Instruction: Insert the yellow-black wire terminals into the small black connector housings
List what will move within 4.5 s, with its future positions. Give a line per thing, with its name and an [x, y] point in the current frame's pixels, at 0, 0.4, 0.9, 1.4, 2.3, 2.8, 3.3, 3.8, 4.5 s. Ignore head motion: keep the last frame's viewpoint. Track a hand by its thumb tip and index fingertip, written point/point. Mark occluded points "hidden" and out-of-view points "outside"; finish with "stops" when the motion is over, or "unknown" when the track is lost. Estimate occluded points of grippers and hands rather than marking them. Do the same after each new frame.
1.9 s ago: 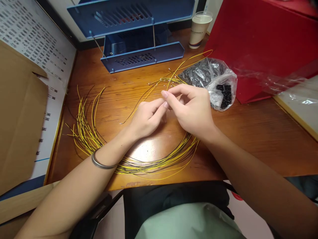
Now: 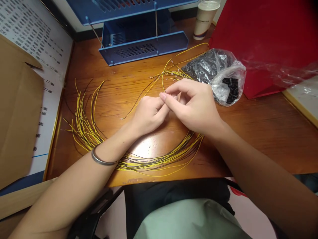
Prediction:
yellow-black wire pair: [172, 61] [174, 60] [172, 62] [175, 61] [177, 59] [176, 61] [173, 68] [170, 68] [171, 66]

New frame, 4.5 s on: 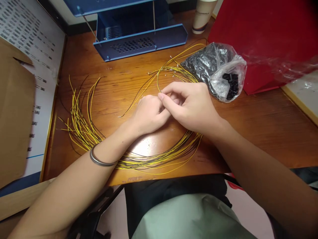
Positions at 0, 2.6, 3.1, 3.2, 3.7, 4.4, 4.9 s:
yellow-black wire pair: [170, 60] [173, 53] [174, 52] [174, 52] [178, 50] [183, 52] [180, 53]
right hand: [161, 97]/[160, 102] [164, 94]/[161, 100] [164, 94]/[162, 100] [164, 94]/[162, 100] [162, 92]/[169, 102] [161, 93]/[175, 105] [161, 93]/[173, 106]

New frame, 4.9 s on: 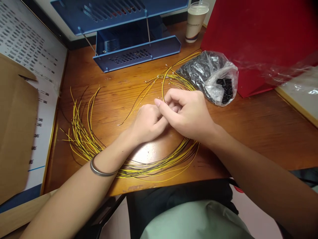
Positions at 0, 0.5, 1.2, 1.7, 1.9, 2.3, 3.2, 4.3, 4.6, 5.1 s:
yellow-black wire pair: [173, 65] [172, 71] [173, 62] [173, 64] [173, 63] [173, 64] [172, 65] [165, 75] [166, 72] [169, 69]
left hand: [171, 113]/[165, 122] [174, 120]/[170, 124] [170, 108]/[167, 120] [171, 109]/[166, 121] [171, 110]/[165, 121] stops
right hand: [157, 102]/[169, 113] [152, 106]/[174, 117] [157, 98]/[169, 113] [157, 100]/[168, 113] [156, 100]/[168, 113] [156, 101]/[168, 113] [157, 101]/[167, 113] [156, 105]/[170, 116] stops

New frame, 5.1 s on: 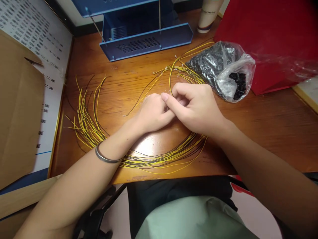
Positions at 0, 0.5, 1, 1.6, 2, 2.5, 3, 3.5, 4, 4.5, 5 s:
yellow-black wire pair: [181, 56] [182, 56] [189, 51] [193, 43] [181, 37] [175, 35] [176, 32] [178, 31] [179, 30] [179, 30] [182, 39]
left hand: [178, 106]/[171, 114] [177, 106]/[169, 115] [180, 101]/[168, 114] [176, 96]/[172, 109] [176, 91]/[167, 109] [177, 84]/[163, 107] [176, 82]/[164, 105] [177, 82]/[161, 104] [178, 82]/[165, 103] [176, 82]/[165, 105] [178, 84]/[167, 106]
right hand: [164, 97]/[178, 108] [165, 97]/[179, 108] [169, 87]/[177, 105] [171, 85]/[171, 93] [170, 89]/[169, 93] [173, 93]/[167, 96] [172, 92]/[167, 99] [171, 93]/[166, 96] [169, 96]/[168, 100] [169, 93]/[169, 104] [160, 89]/[170, 107]

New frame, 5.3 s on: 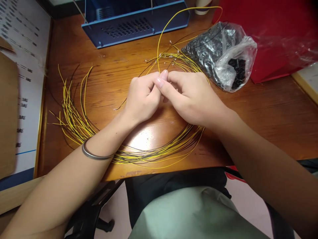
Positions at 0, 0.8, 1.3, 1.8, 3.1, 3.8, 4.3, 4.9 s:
yellow-black wire pair: [176, 14] [172, 41] [179, 22] [177, 13] outside outside [168, 1] [168, 6]
left hand: [174, 70]/[163, 97] [176, 78]/[157, 99] [173, 73]/[163, 98] [170, 58]/[160, 92] [162, 61]/[160, 93] [178, 90]/[171, 112] [167, 57]/[173, 78] [167, 70]/[159, 88]
right hand: [153, 81]/[164, 98] [158, 88]/[168, 103] [156, 85]/[165, 99] [160, 87]/[160, 94] [168, 75]/[166, 82] [165, 69]/[167, 74] [160, 86]/[159, 90] [160, 91]/[159, 92]

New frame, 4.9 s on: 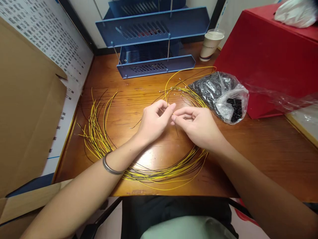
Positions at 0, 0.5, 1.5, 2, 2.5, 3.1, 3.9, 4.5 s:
yellow-black wire pair: [181, 70] [205, 86] [218, 121] [207, 113] [175, 160] hidden hidden hidden
bundle of yellow and black wires: [147, 176] [147, 176] [147, 176] [147, 176] [147, 176] [138, 172] [124, 164] [119, 163]
left hand: [177, 105]/[169, 116] [183, 124]/[171, 133] [207, 168]/[183, 164] [151, 122]/[133, 134] [89, 113]/[76, 110] [194, 173]/[183, 164] [175, 152]/[164, 145] [165, 145]/[160, 145]
right hand: [170, 119]/[170, 120] [179, 104]/[180, 106] [214, 83]/[211, 89] [254, 73]/[254, 76] [216, 102]/[211, 110] [197, 125]/[206, 124] [175, 109]/[174, 109] [208, 108]/[199, 106]

